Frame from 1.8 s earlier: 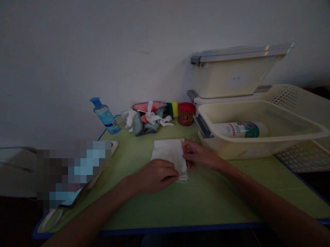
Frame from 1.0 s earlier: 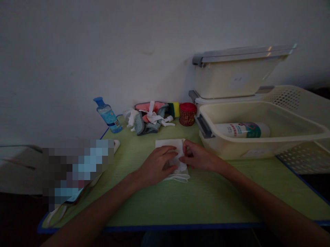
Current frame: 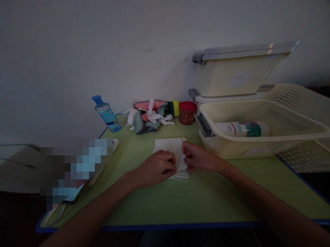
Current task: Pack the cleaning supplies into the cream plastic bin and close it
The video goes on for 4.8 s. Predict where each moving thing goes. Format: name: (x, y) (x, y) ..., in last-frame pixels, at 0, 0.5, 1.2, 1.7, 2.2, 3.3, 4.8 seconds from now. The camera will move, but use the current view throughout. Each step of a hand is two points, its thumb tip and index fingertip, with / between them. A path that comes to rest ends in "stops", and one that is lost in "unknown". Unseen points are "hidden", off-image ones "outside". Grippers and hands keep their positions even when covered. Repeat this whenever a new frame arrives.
left hand: (176, 171)/(175, 175) (177, 174)/(176, 174) (175, 166)/(176, 171) (177, 176)/(178, 176) (173, 167)/(174, 170) (175, 160)/(177, 148) (177, 169)/(177, 148)
right hand: (187, 160)/(184, 154) (187, 160)/(184, 154) (187, 160)/(184, 155) (187, 160)/(184, 155) (186, 160)/(184, 154) (184, 163)/(182, 162) (166, 155)/(169, 139)

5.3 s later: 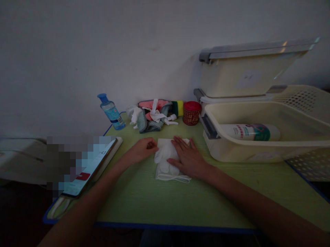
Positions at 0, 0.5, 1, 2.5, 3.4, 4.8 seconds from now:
round white cotton pad: (159, 156) (158, 158) (157, 157) (163, 143) (167, 145) hidden
left hand: (159, 147)/(156, 148) (159, 154)/(154, 155) (156, 154)/(153, 155) (162, 144)/(162, 145) (166, 141)/(167, 143) (164, 143)/(164, 136)

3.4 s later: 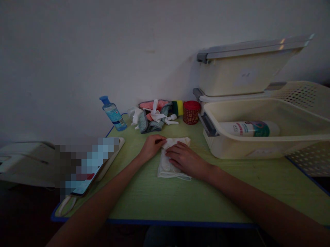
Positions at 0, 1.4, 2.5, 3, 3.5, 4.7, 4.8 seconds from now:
white folded tissue: (173, 158) (173, 159) (174, 155) (174, 155) (175, 155) (179, 158) (180, 158)
left hand: (167, 141)/(168, 142) (165, 143)/(165, 136) (167, 144)/(176, 137) (173, 143)/(176, 138) (173, 142)/(172, 140) (171, 153)/(172, 156) (172, 152)/(173, 154)
right hand: (169, 159)/(165, 158) (171, 160)/(169, 147) (172, 191)/(161, 165) (172, 190)/(160, 166) (172, 191)/(160, 167) (172, 189)/(160, 168) (172, 188)/(160, 168)

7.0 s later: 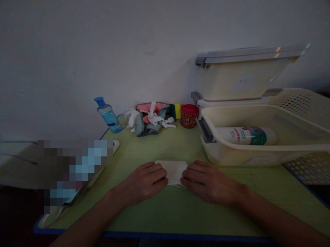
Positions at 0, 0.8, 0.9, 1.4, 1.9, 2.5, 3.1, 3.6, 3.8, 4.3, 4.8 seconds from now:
left hand: (166, 179)/(163, 183) (147, 185)/(156, 191) (146, 181)/(156, 189) (150, 181)/(155, 187) (155, 186)/(154, 190) (176, 179)/(178, 164) (177, 184)/(177, 163) (177, 184)/(172, 161) (175, 184)/(172, 161) (173, 185)/(173, 162) (171, 188)/(173, 162)
right hand: (184, 183)/(184, 184) (181, 178)/(178, 180) (178, 181)/(178, 182) (184, 190)/(184, 189) (174, 177)/(176, 180) (176, 181)/(177, 181) (182, 182)/(169, 164) (180, 183)/(170, 163) stops

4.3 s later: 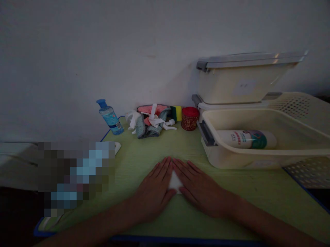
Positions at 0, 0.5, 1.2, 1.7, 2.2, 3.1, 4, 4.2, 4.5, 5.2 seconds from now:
white folded tissue: (174, 180) (173, 180) (173, 177) (172, 178) (171, 179) (174, 181) (177, 180) (177, 180) (175, 174) (172, 172)
left hand: (174, 188)/(174, 164) (172, 190)/(174, 164) (162, 173)/(165, 155) (163, 188)/(166, 161) (161, 189)/(164, 155) (164, 180)/(162, 178) (162, 186)/(169, 184) (164, 191)/(171, 188) (170, 192)/(174, 190) (171, 188)/(172, 189)
right hand: (180, 187)/(171, 167) (181, 188)/(172, 167) (180, 178)/(177, 159) (181, 188)/(176, 160) (182, 192)/(174, 160) (186, 180)/(180, 179) (189, 165)/(180, 169) (185, 161)/(179, 164) (171, 158)/(169, 161) (182, 177)/(176, 180)

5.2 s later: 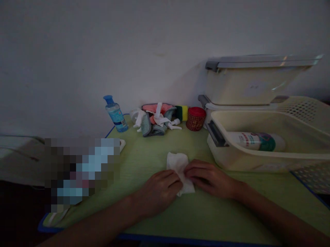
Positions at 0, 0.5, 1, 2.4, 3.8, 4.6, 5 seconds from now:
white folded tissue: (180, 172) (180, 174) (180, 169) (178, 161) stops
left hand: (179, 188)/(180, 189) (168, 189)/(181, 182) (175, 171)/(175, 173) (174, 154)/(172, 156) (169, 153)/(172, 145) (173, 155)/(177, 156) (173, 159)/(178, 157)
right hand: (191, 178)/(184, 180) (192, 199)/(184, 180) (191, 184)/(185, 174) (184, 155)/(184, 159) (188, 155)/(182, 155) (189, 153)/(184, 153) (189, 154)/(184, 153)

